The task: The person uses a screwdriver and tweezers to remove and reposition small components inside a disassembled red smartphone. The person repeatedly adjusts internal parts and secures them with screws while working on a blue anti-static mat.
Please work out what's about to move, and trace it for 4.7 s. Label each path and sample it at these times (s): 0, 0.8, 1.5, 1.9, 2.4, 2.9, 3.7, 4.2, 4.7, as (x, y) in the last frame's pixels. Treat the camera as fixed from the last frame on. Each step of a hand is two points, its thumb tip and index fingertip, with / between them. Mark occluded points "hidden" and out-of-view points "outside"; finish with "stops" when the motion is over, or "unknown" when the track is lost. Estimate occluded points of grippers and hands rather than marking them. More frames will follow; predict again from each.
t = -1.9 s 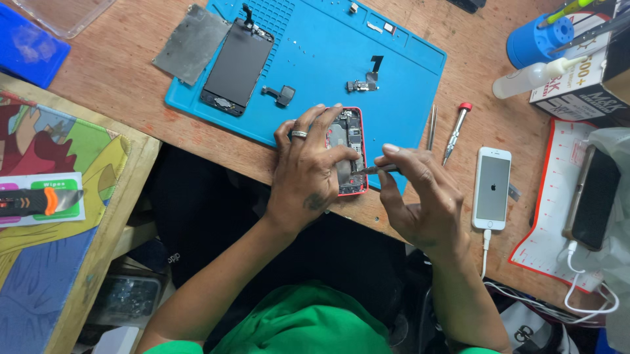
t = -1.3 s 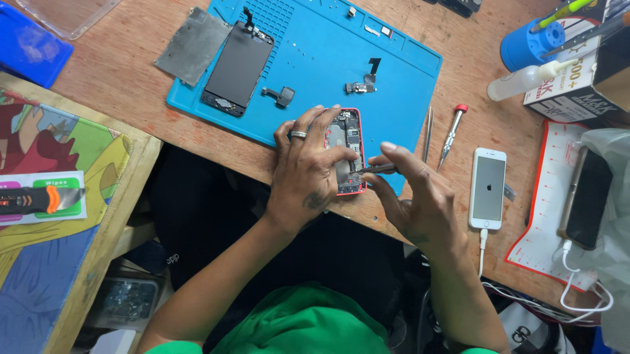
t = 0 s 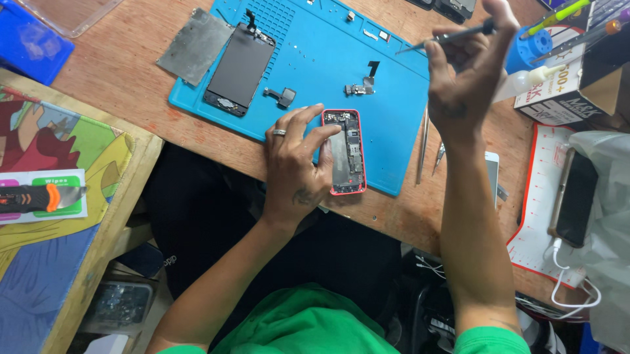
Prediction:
black-capped silver screwdriver: (445, 38) (397, 124) (392, 125) (394, 132) (391, 140) (392, 142) (390, 152) (386, 154) (375, 154)
left hand: (327, 147)/(335, 131) (346, 159)/(338, 144) (343, 156)/(339, 151) (345, 160)/(339, 155) (344, 160)/(339, 153) (345, 163)/(340, 150) (324, 162)/(346, 158) stops
right hand: (434, 48)/(481, 13) (388, 130)/(427, 87) (386, 132)/(422, 90) (379, 140)/(426, 98) (371, 150)/(425, 108) (372, 150)/(427, 108) (371, 160)/(412, 121) (368, 162)/(407, 124) (366, 165)/(394, 126)

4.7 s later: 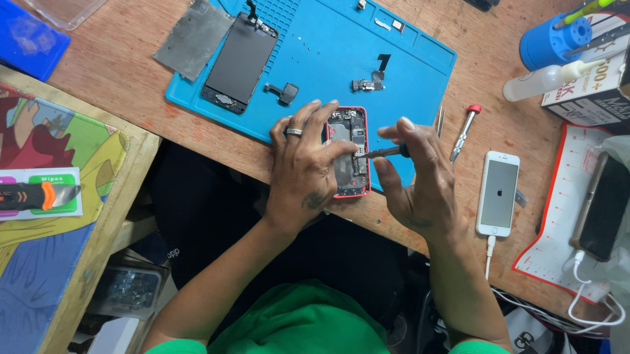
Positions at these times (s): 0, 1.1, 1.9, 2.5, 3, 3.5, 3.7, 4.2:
black-capped silver screwdriver: (384, 152) (379, 152) (377, 153) (444, 121) (421, 122) (415, 131) stops
left hand: (331, 158)/(354, 153) (327, 155)/(355, 151) (330, 155)/(354, 151) (328, 146)/(345, 133) (330, 146)/(345, 133) (329, 148)/(343, 134) (326, 150)/(341, 135) (325, 151)/(337, 139)
right hand: (374, 164)/(405, 124) (385, 151)/(396, 128) (378, 155)/(393, 130) (438, 118)/(484, 94) (419, 147)/(414, 139) (432, 142)/(425, 126) (436, 143)/(456, 119) (435, 146)/(448, 127)

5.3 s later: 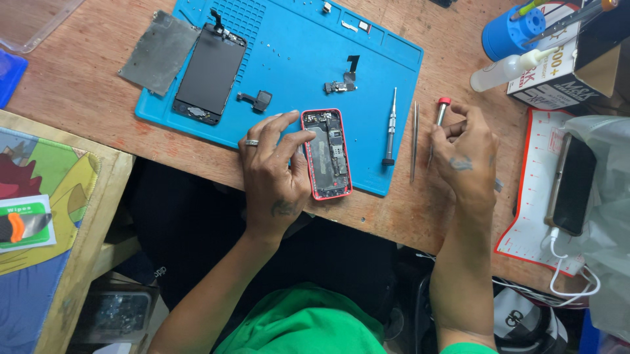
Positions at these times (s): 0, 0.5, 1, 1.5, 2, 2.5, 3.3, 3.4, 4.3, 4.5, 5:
red-capped silver screwdriver: (437, 128) (453, 106) (460, 103) (469, 113) (431, 130) (424, 130) (431, 127) (430, 128) (453, 120) (446, 97) (420, 89)
left hand: (299, 151)/(311, 138) (299, 150)/(311, 138) (301, 148)/(311, 138) (303, 148)/(311, 137) (296, 146)/(303, 132) (309, 153)/(308, 142) (310, 153)/(309, 138) (310, 153)/(309, 137) (310, 150)/(309, 139) (311, 149)/(310, 140) (323, 148)/(322, 140)
right hand: (436, 129)/(452, 107) (448, 117)/(455, 107) (443, 111)/(460, 109) (451, 112)/(475, 112) (406, 139)/(434, 130) (399, 143)/(427, 133) (406, 135)/(463, 109) (404, 134)/(464, 108) (441, 124)/(511, 95) (437, 105)/(487, 59) (447, 75)/(457, 69)

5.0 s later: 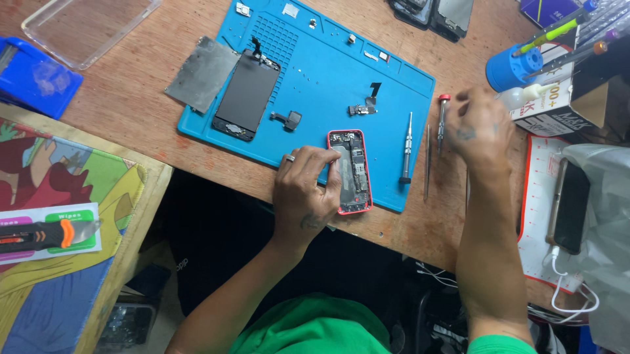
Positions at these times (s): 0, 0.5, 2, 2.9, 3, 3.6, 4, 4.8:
small phone camera module: (351, 39) (352, 39) (356, 134) stops
right hand: (449, 101)/(458, 95) (354, 29)/(357, 25) (352, 132)/(359, 129) (356, 132)/(361, 127) (355, 132)/(359, 126) (359, 135)/(364, 130) (362, 133)/(363, 130) (363, 139)/(365, 132)

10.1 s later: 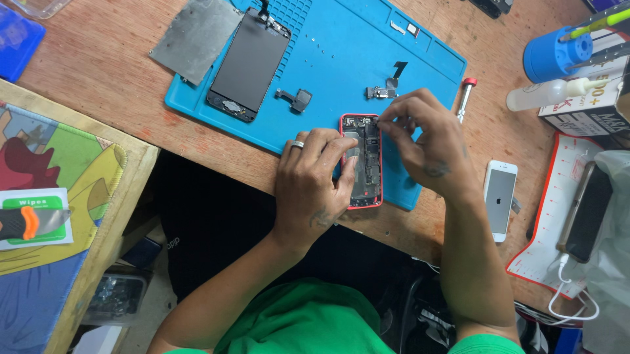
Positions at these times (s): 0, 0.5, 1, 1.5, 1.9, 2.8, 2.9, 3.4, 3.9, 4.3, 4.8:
black-capped silver screwdriver: hidden (418, 143) (413, 136) (457, 95) (427, 107) (429, 107) (459, 106) (425, 145) stops
red-capped silver screwdriver: (463, 106) (463, 106) (463, 106) (463, 106) (463, 106) (463, 106) (463, 106) (463, 106) (503, 96) (523, 133) (481, 132)
small phone camera module: (377, 122) (392, 144) (391, 142) (391, 142) (391, 142) (391, 142) (391, 142) (391, 142) (391, 142) (391, 142) hidden
left hand: (355, 160)/(353, 142) (336, 159)/(344, 144) (334, 159)/(333, 146) (333, 159)/(342, 129) (336, 160)/(346, 128) (336, 159)/(342, 132) (336, 159)/(342, 131) (334, 157)/(340, 131) stops
right hand: (383, 125)/(385, 120) (397, 155)/(395, 143) (402, 161)/(417, 150) (446, 132)/(451, 98) (416, 107)/(433, 93) (414, 99)/(468, 68) (443, 85)/(488, 54) (447, 111)/(463, 101) (470, 86)/(473, 71) (427, 96)/(445, 90) (385, 107)/(432, 68)

